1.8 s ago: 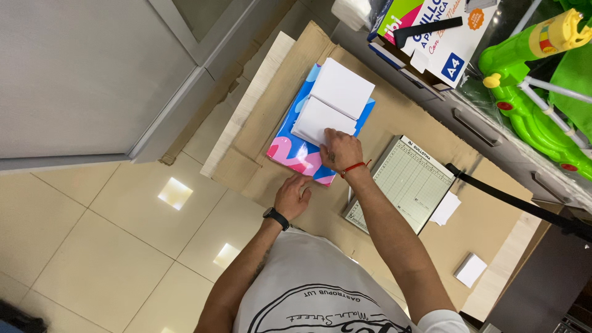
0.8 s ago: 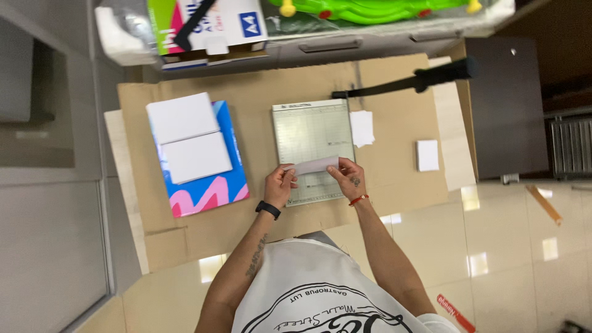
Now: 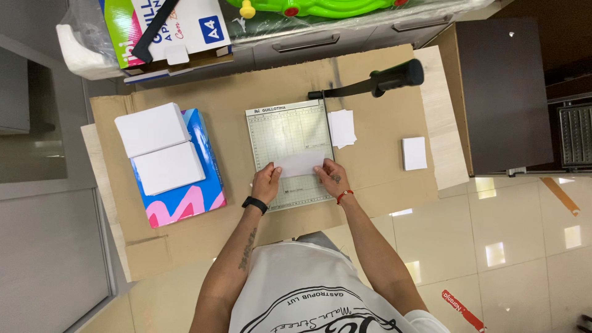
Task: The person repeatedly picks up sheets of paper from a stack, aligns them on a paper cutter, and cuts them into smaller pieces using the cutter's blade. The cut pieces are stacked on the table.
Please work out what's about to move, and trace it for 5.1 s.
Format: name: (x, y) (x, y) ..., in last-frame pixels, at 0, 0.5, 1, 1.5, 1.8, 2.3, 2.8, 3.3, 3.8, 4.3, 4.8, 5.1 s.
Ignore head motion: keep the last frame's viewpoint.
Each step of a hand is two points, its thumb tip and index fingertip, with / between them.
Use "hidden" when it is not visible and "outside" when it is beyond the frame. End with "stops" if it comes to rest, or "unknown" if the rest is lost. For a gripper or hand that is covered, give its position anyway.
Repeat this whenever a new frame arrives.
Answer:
paper cutter blade arm with black handle: (375, 85) (375, 85) (375, 85) (375, 85) (375, 85) (375, 85) (365, 144) (339, 161) (377, 103) (365, 83) stops
white paper sheets: (300, 164) (326, 140) (331, 126) (331, 125) (333, 126) (338, 120) (334, 121) (325, 121) (328, 117) (335, 123) (348, 127) (348, 127)
left hand: (277, 166)/(282, 167) (300, 146)/(300, 137) (320, 136)/(320, 124) (319, 136)/(319, 123) (321, 136)/(322, 122) (326, 135)/(326, 117) (326, 134)/(324, 116) (330, 134)/(326, 117) (331, 132)/(327, 115) (338, 137)/(336, 122) (336, 142)/(332, 123) (335, 142)/(332, 126)
right hand: (315, 167)/(315, 166) (344, 149)/(343, 148) (347, 135)/(346, 135) (345, 134)/(344, 135) (348, 132)/(347, 134) (356, 118)/(372, 121) (376, 173)/(377, 166) (344, 212)/(353, 219) (430, 134)/(375, 133) (338, 138)/(339, 135) (363, 139)/(363, 142) (358, 188)/(358, 189)

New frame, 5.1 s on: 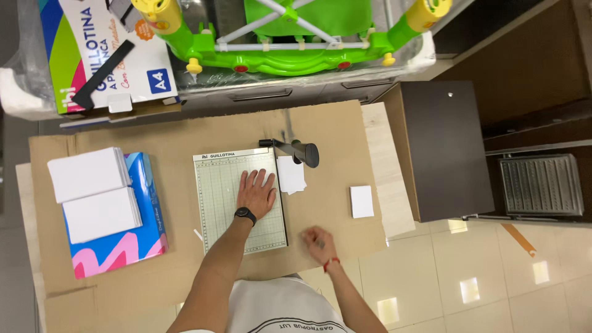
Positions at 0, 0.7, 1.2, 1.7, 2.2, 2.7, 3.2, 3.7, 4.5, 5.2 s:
left hand: (277, 187)/(275, 172) (189, 274)/(190, 262) (150, 277)/(151, 264) (149, 274)/(153, 263) (149, 275)/(150, 263) (149, 272)/(151, 261) (131, 271)/(135, 258) (83, 244)/(63, 231) (77, 235)/(65, 229) (78, 235)/(61, 232)
right hand: (302, 233)/(302, 234) (171, 238)/(181, 235) (118, 222)/(105, 208) (110, 219)/(102, 203) (110, 223)/(102, 200) (111, 220)/(101, 201) (107, 219)/(103, 203) (90, 221)/(99, 204) (93, 232)/(100, 207) (95, 226)/(97, 208)

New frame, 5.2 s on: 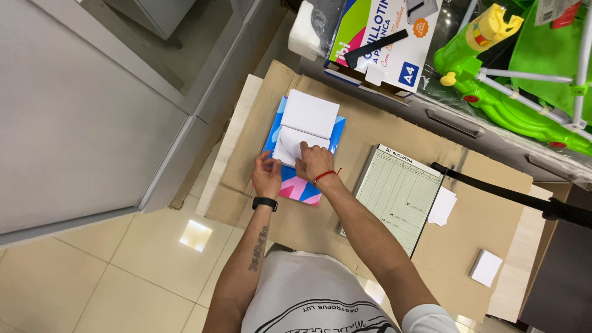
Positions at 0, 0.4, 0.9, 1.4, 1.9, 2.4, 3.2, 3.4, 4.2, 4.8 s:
paper cutter blade arm with black handle: (518, 197) (518, 197) (518, 197) (518, 197) (518, 197) (518, 197) (518, 197) (518, 197) (518, 197) (474, 237)
white paper sheets: (302, 145) (334, 150) (398, 223) (406, 226) (402, 221) (430, 207) (432, 199) (432, 200) (444, 203) (436, 197)
left hand: (280, 161)/(270, 152) (311, 180)/(303, 167) (382, 212)/(389, 213) (395, 219)/(402, 214) (394, 213)/(394, 220) (416, 210)/(424, 202) (433, 205)/(436, 193) (435, 205)/(437, 193) (441, 210)/(446, 196) (440, 209)/(446, 194)
right hand: (298, 163)/(304, 150) (346, 158)/(345, 153) (415, 236)/(423, 234) (423, 237)/(423, 229) (417, 236)/(418, 232) (441, 223)/(440, 223) (445, 212)/(443, 211) (446, 212)/(444, 211) (477, 225)/(468, 223) (459, 281)/(468, 277)

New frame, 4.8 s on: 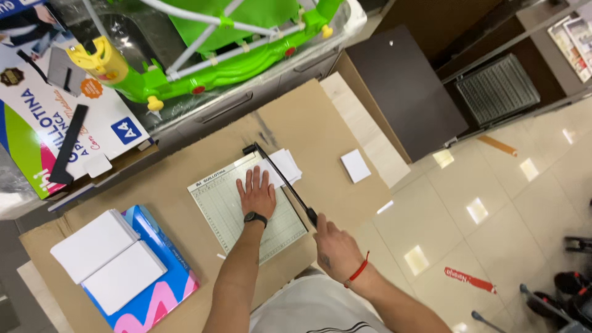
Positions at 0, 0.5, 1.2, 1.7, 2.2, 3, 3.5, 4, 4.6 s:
paper cutter blade arm with black handle: (294, 193) (301, 202) (281, 140) stops
white paper sheets: (268, 173) (266, 173) (273, 175) (271, 177) (283, 172) (283, 172) (283, 172) hidden hidden
bunch of small cut paper pieces: (287, 166) (287, 166) (287, 166) (287, 166) (287, 166) (287, 166) (287, 166) (293, 165) (347, 207)
left hand: (273, 183)/(266, 168) (271, 181)/(265, 168) (278, 184)/(272, 168) (276, 186)/(268, 169) (274, 188)/(262, 172) (260, 220)/(239, 207) (258, 241)/(237, 232) (292, 181)/(276, 152) (340, 223)/(330, 199)
right hand: (315, 237)/(319, 225) (332, 215)/(318, 241) (282, 182)/(282, 177) (276, 185)/(278, 185) (296, 172)/(299, 174) (307, 233)/(307, 221) (300, 237)/(298, 216) (332, 241)/(328, 237) (349, 231)/(346, 234)

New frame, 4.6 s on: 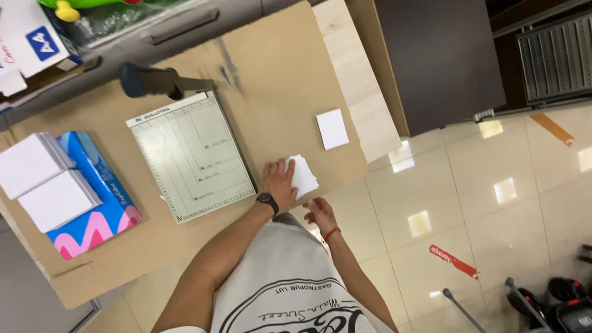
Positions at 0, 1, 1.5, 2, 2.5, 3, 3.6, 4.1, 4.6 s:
bunch of small cut paper pieces: (300, 176) (217, 183) (217, 182) (222, 181) (225, 181) (229, 195) (247, 210) (271, 207) (280, 206)
left hand: (298, 188)/(293, 161) (193, 198)/(195, 187) (196, 200)/(200, 182) (201, 194)/(203, 184) (203, 193)/(206, 189) (200, 203)/(204, 200) (227, 220)/(226, 219) (252, 223)/(253, 201) (285, 218)/(292, 206)
right hand: (308, 199)/(308, 199) (224, 186)/(217, 178) (208, 192)/(209, 181) (211, 188)/(211, 182) (223, 186)/(214, 182) (224, 202)/(220, 197) (239, 214)/(235, 216) (259, 214)/(254, 215) (277, 218)/(278, 213)

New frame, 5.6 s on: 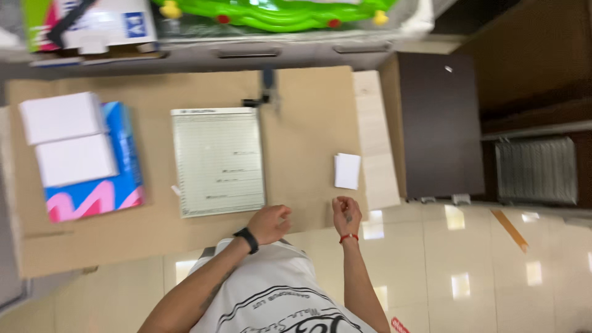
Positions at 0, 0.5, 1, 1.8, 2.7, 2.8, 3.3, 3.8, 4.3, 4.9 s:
white paper sheets: (77, 160) (77, 160) (77, 160) (77, 160) (73, 155) (72, 155) (63, 151) (67, 156) stops
left hand: (290, 222)/(291, 212) (206, 222)/(209, 209) (105, 229)/(109, 218) (91, 218)/(83, 201) (66, 192)/(48, 185) (62, 192)/(44, 183) (61, 193)/(42, 180) (51, 185)/(42, 179) stops
right hand: (335, 199)/(338, 199) (177, 193)/(178, 192) (91, 183)/(72, 158) (87, 178)/(79, 156) (88, 177)/(77, 157) (86, 180)/(76, 157) (63, 169)/(67, 152) (61, 182)/(75, 150) (60, 184)/(82, 155) (64, 182)/(81, 154)

